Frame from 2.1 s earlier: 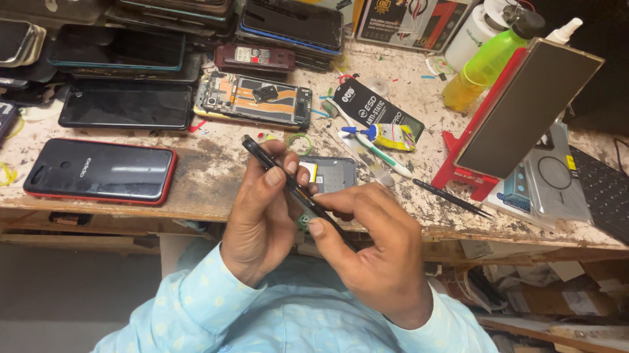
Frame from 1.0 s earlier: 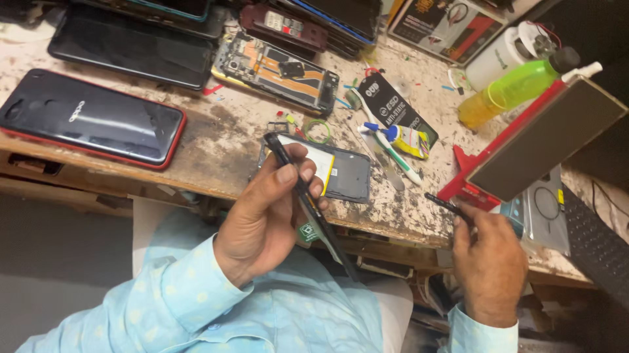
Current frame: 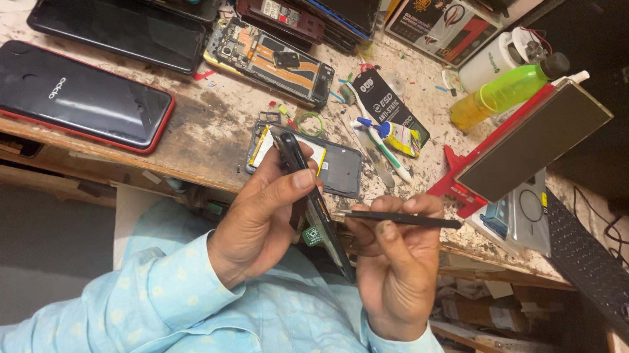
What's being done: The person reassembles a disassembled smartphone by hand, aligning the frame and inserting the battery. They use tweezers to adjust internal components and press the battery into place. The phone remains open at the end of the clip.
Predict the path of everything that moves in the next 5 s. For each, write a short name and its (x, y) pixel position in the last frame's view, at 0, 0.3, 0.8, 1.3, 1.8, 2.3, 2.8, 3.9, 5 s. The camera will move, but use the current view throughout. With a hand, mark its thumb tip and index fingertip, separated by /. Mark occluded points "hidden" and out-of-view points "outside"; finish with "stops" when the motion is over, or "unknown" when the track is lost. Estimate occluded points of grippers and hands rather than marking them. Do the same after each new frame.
black tweezers: (398, 219) (409, 239) (417, 251) (413, 254) (413, 274) (450, 263) (402, 253) (399, 240) (483, 234)
left hand: (303, 177)/(306, 152) (307, 180)/(311, 152) (311, 182)/(314, 154) (311, 182)/(313, 158) (314, 184)/(315, 147) (310, 176)/(313, 137) (317, 182)/(311, 151) (315, 188)/(311, 153) (314, 176)/(313, 157)
right hand: (386, 222)/(411, 204) (380, 236)/(417, 228) (374, 239)/(419, 238) (372, 240)/(416, 242) (362, 246)/(413, 257) (431, 269)/(454, 255) (335, 231)/(356, 211) (328, 219)/(344, 204) (530, 235)/(438, 224)

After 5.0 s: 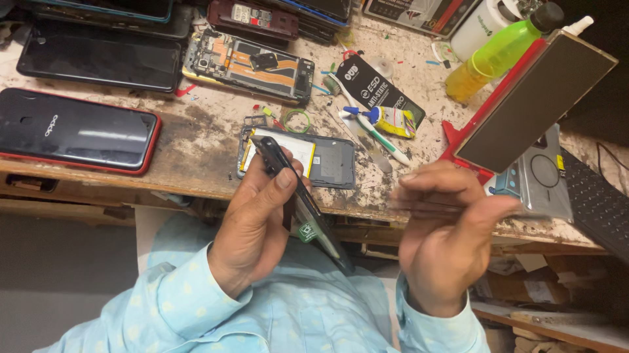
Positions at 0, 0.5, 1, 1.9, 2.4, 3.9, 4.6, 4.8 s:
black opened smartphone: (305, 205) (297, 217) (297, 218) (300, 219) (296, 221) (302, 201) (294, 199) (296, 201)
black tweezers: (437, 209) (391, 228) (388, 245) (378, 234) (375, 225) (371, 222) (339, 276) (335, 268)
left hand: (287, 171)/(291, 152) (291, 181)/(306, 147) (294, 184)/(309, 152) (299, 189)/(311, 152) (301, 194)/(311, 157) (308, 173)/(298, 145) (299, 171)/(286, 147) (297, 171)/(286, 146)
right hand: (510, 202)/(416, 202) (370, 235)/(375, 219) (359, 242)/(375, 235) (362, 239)/(373, 227) (365, 230)/(370, 216) (316, 219)/(325, 203) stops

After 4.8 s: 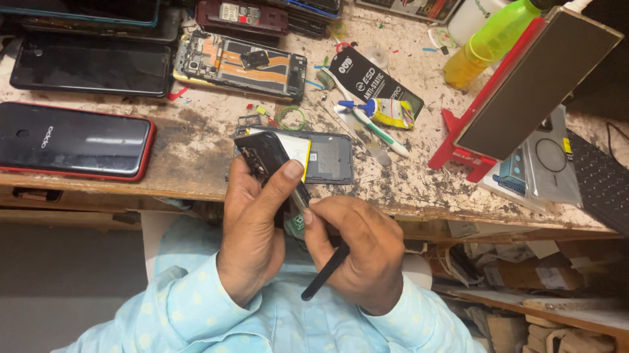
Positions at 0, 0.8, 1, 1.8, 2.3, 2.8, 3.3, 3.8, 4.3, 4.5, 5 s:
black opened smartphone: (291, 198) (290, 191) (294, 191) (313, 189) (325, 180) (351, 158) (365, 144) (371, 139) (346, 112) (332, 103) (280, 140)
black tweezers: (332, 265) (344, 242) (362, 230) (390, 185) (420, 146) (456, 118) (467, 111) (471, 107) (396, 179) (379, 196) (355, 243)
left hand: (290, 167)/(279, 142) (302, 165)/(282, 137) (312, 176)/(289, 141) (348, 189)/(313, 151) (290, 113)/(332, 117) (310, 160)/(341, 163) (313, 183)/(338, 182) (325, 201)/(340, 184) (310, 184)/(322, 158) (301, 180)/(312, 156) (259, 238)/(268, 203)
right hand: (308, 212)/(318, 202) (312, 207)/(325, 180) (321, 194)/(329, 174) (343, 152)/(341, 164) (379, 124)/(371, 132) (420, 98)/(407, 100) (435, 85)/(417, 92) (441, 79)/(420, 80) (364, 176)/(354, 173) (345, 191)/(342, 193) (315, 228)/(317, 234)

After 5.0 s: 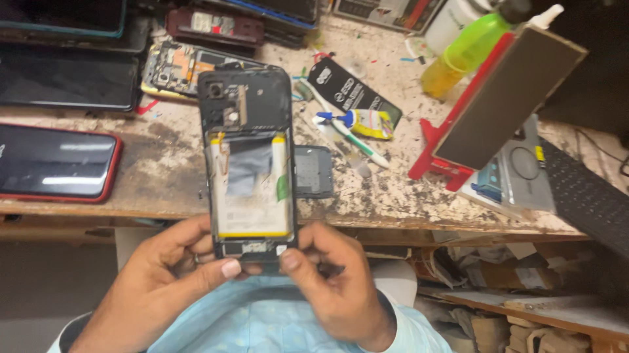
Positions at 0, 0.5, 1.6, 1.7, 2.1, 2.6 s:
black opened smartphone: (250, 164) (141, 215) (108, 173) (108, 174) (111, 167) (118, 161)
black tweezers: (329, 269) (274, 280) (261, 161) (261, 158) (268, 160) (296, 149)
white battery with yellow edges and green tab: (240, 171) (240, 171) (240, 171) (240, 171) (237, 171) (249, 154)
left hand: (230, 268)/(240, 228) (145, 285)/(153, 217) (140, 203)/(124, 146) (140, 204)/(122, 144) (143, 202)/(131, 144) (154, 193)/(132, 131)
right hand: (287, 255)/(290, 261) (223, 285)/(230, 289) (244, 205)/(273, 153) (243, 204)/(273, 152) (249, 188)/(276, 148) (275, 154)/(284, 145)

